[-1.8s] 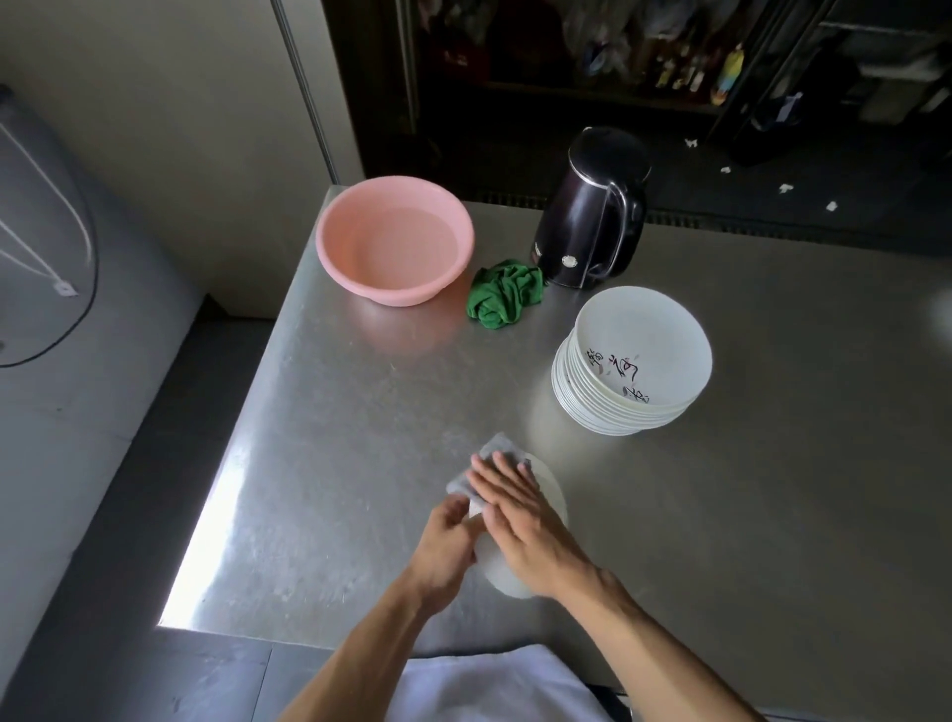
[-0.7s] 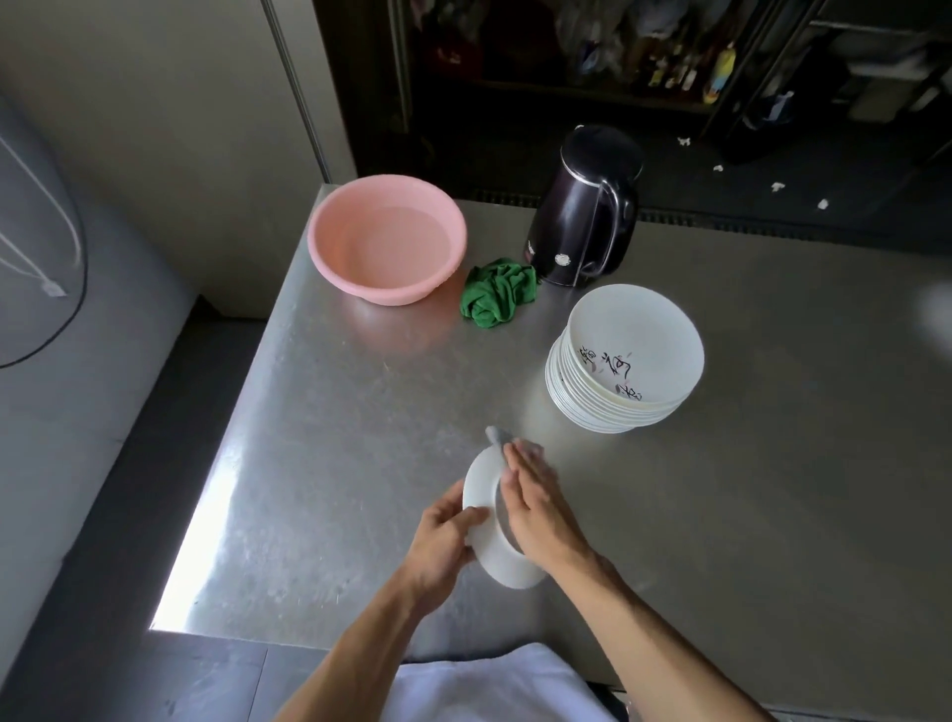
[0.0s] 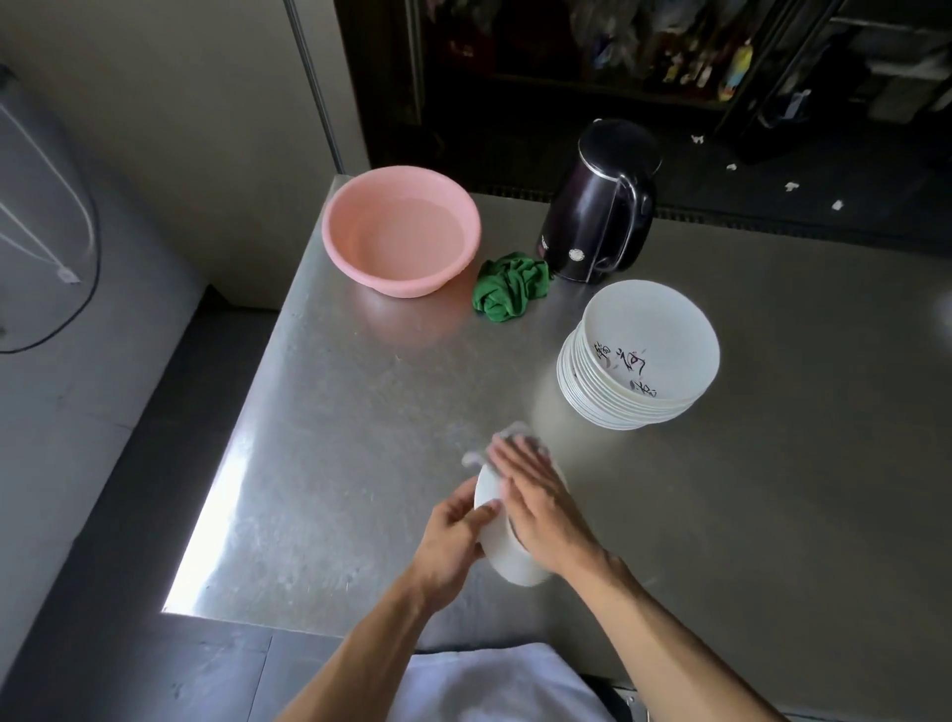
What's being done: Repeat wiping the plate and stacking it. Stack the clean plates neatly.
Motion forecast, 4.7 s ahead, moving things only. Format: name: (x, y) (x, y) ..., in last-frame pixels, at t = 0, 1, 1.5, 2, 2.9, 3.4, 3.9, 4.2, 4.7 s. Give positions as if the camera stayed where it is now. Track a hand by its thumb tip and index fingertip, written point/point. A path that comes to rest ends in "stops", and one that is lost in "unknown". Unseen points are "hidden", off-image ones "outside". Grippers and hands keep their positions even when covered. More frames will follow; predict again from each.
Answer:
white plate with calligraphy: (509, 524) (515, 508) (503, 498) (480, 440) (540, 474) (523, 468) (395, 430) (377, 417) (632, 346)
grey wiping cloth: (507, 450) (546, 447) (531, 435) (510, 452) (521, 457) (495, 445) (477, 440) stops
left hand: (500, 500)/(509, 481) (494, 503)/(500, 486) (485, 496)/(490, 473) (485, 455)/(491, 443) (472, 465)/(500, 461) (450, 460)/(479, 458) (328, 439)/(352, 427) (300, 438)/(326, 421) (556, 325)/(587, 324)
right hand: (511, 473)/(500, 443) (536, 458)/(543, 432) (524, 468)/(535, 430) (508, 500)/(516, 455) (502, 482)/(489, 449) (482, 481)/(470, 441) (501, 421)/(487, 413) (517, 410)/(519, 394) (701, 370)/(694, 341)

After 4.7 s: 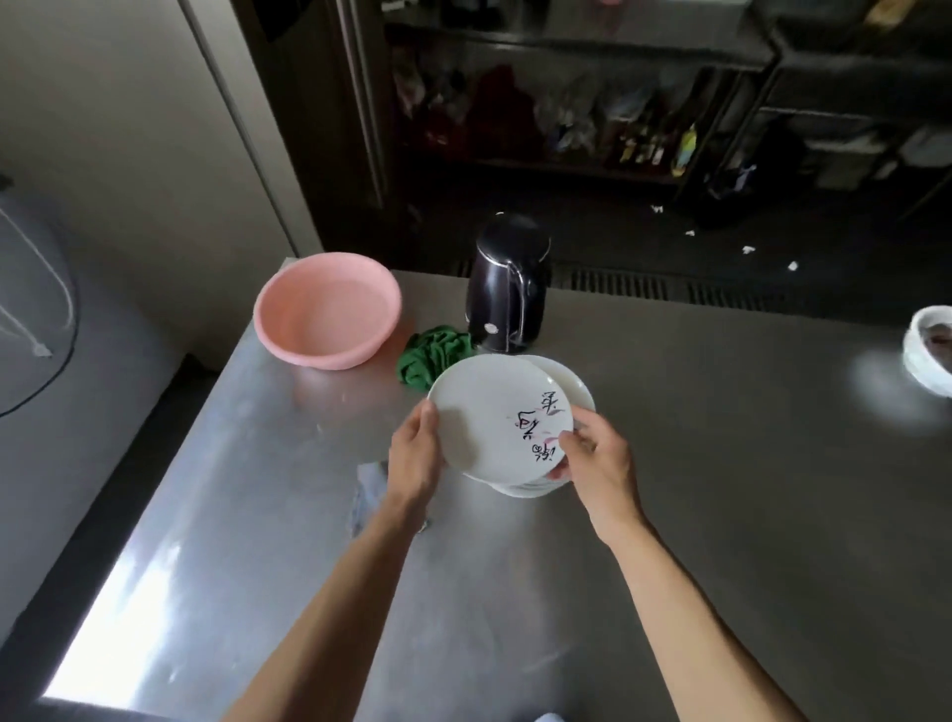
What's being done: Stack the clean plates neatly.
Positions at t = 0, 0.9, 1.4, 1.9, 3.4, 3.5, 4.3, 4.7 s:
white plate with calligraphy: (500, 418) (535, 409) (535, 409) (539, 420) (539, 419) (538, 420) (542, 407) (542, 408)
stack of white plates: (538, 439) (538, 439) (534, 423) (539, 426) (538, 425) (538, 426) (540, 414) (541, 417)
left hand: (430, 400)/(458, 399) (477, 385)/(479, 371) (544, 484)/(490, 386) (535, 481)/(493, 387) (494, 419)/(492, 384) (495, 418)/(492, 385) (495, 411)/(488, 374) (495, 409)/(490, 378)
right hand: (564, 441)/(558, 413) (591, 434)/(588, 407) (543, 358)/(540, 346) (562, 357)/(548, 358) (583, 426)/(592, 386) (581, 429)/(589, 391) (590, 418)/(593, 380) (584, 425)/(591, 380)

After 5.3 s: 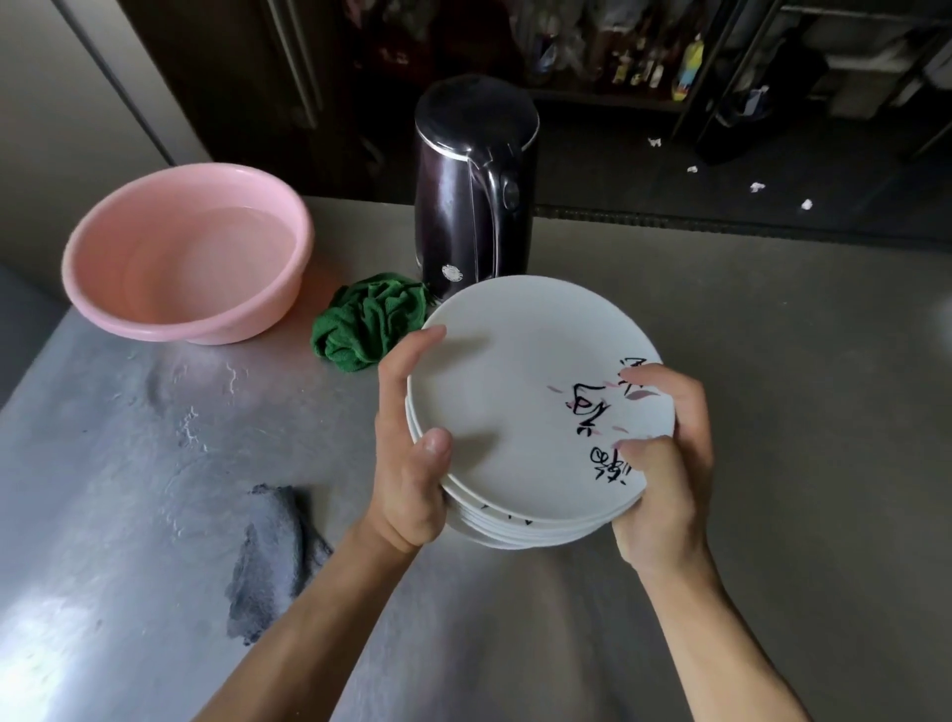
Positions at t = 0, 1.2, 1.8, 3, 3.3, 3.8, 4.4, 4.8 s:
white plate with calligraphy: (540, 397) hidden hidden outside outside outside outside (618, 717)
stack of white plates: (537, 412) outside outside outside outside outside outside (618, 703)
left hand: (448, 399)/(446, 326) (600, 686)/(562, 530) outside outside outside outside (581, 678)/(578, 640) (577, 647)/(580, 619)
right hand: (625, 443)/(625, 378) (843, 677)/(788, 532) outside outside outside outside/(526, 703) (643, 673)/(634, 637) (643, 658)/(634, 635)

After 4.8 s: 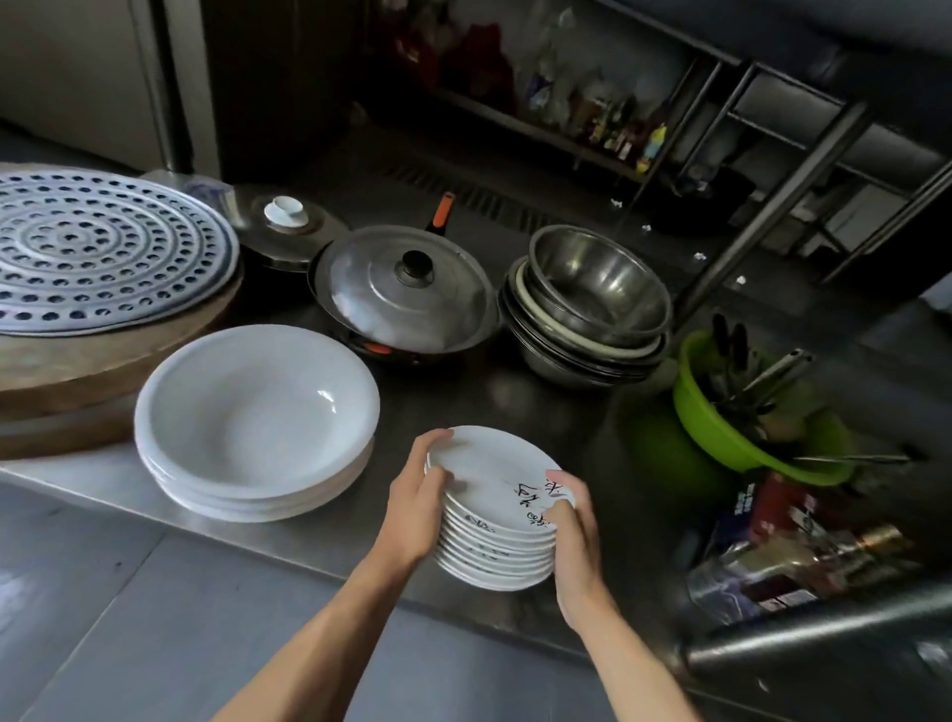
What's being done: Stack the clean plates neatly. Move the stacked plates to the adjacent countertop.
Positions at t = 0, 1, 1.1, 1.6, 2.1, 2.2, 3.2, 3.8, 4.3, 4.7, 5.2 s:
white plate with calligraphy: (495, 478) (493, 452) (493, 453) (480, 440) stops
stack of white plates: (497, 509) (496, 478) (496, 479) (492, 493) stops
left hand: (441, 476)/(457, 438) (455, 470)/(461, 428) (455, 470)/(463, 426) (472, 465)/(450, 423) (337, 484)/(316, 432) (123, 434)/(152, 389) unknown
right hand: (550, 511)/(541, 475) (541, 497)/(534, 454) (542, 495)/(535, 455) (519, 503)/(535, 453) (381, 527)/(393, 430) (193, 519)/(231, 386) unknown

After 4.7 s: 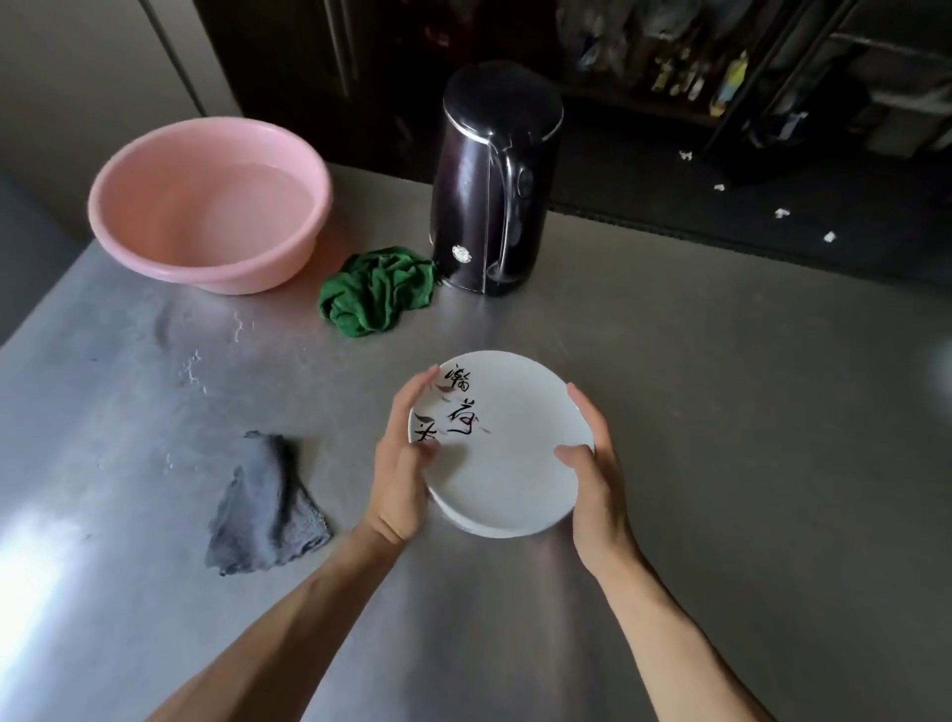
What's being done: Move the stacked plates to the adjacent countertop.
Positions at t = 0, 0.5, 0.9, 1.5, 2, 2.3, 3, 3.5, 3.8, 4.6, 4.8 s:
stack of white plates: (500, 444) (601, 528) (538, 666) outside outside outside (568, 614) (588, 609) (588, 607) (577, 615) (578, 620)
left hand: (436, 452)/(442, 371) (556, 601)/(562, 482) outside/(453, 674) outside outside outside (528, 622)/(530, 593) (555, 612)/(559, 579) (553, 607)/(557, 576) (537, 614)/(538, 585) (546, 623)/(540, 586)
right hand: (560, 449)/(569, 386) (715, 588)/(716, 485) outside/(670, 634) outside outside outside/(358, 703) (593, 628)/(594, 600) (615, 615)/(617, 598) (616, 612)/(618, 591) (607, 617)/(608, 593) (604, 629)/(610, 598)

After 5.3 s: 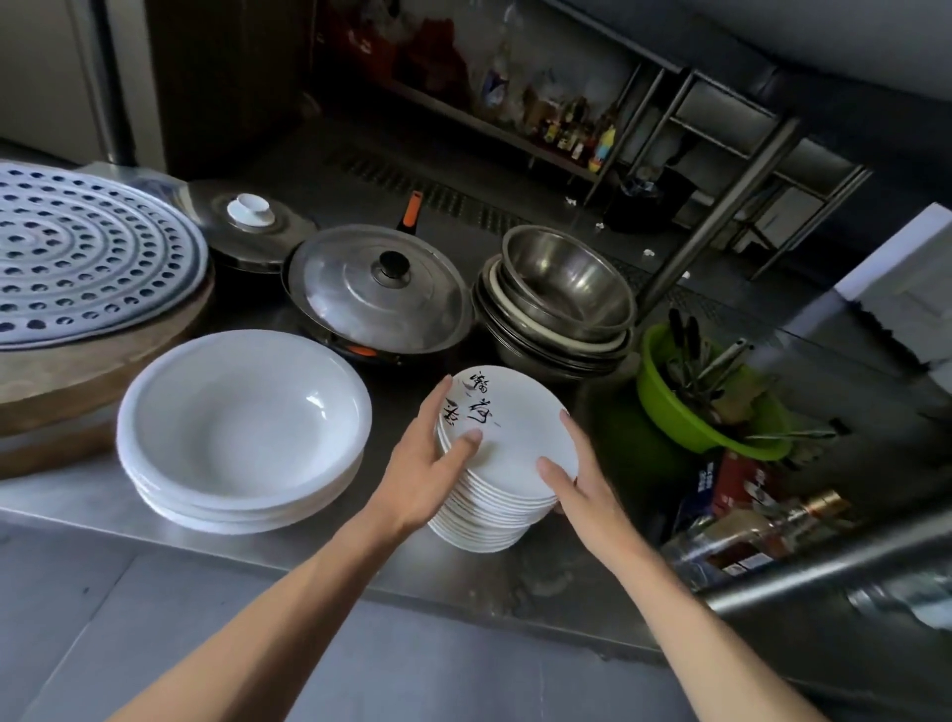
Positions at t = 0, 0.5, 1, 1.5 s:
left hand: (480, 427)/(451, 371) (499, 513)/(455, 394) (502, 497)/(460, 385) (506, 485)/(467, 384)
right hand: (537, 460)/(559, 412) (495, 537)/(545, 438) (497, 529)/(542, 430) (505, 501)/(531, 410)

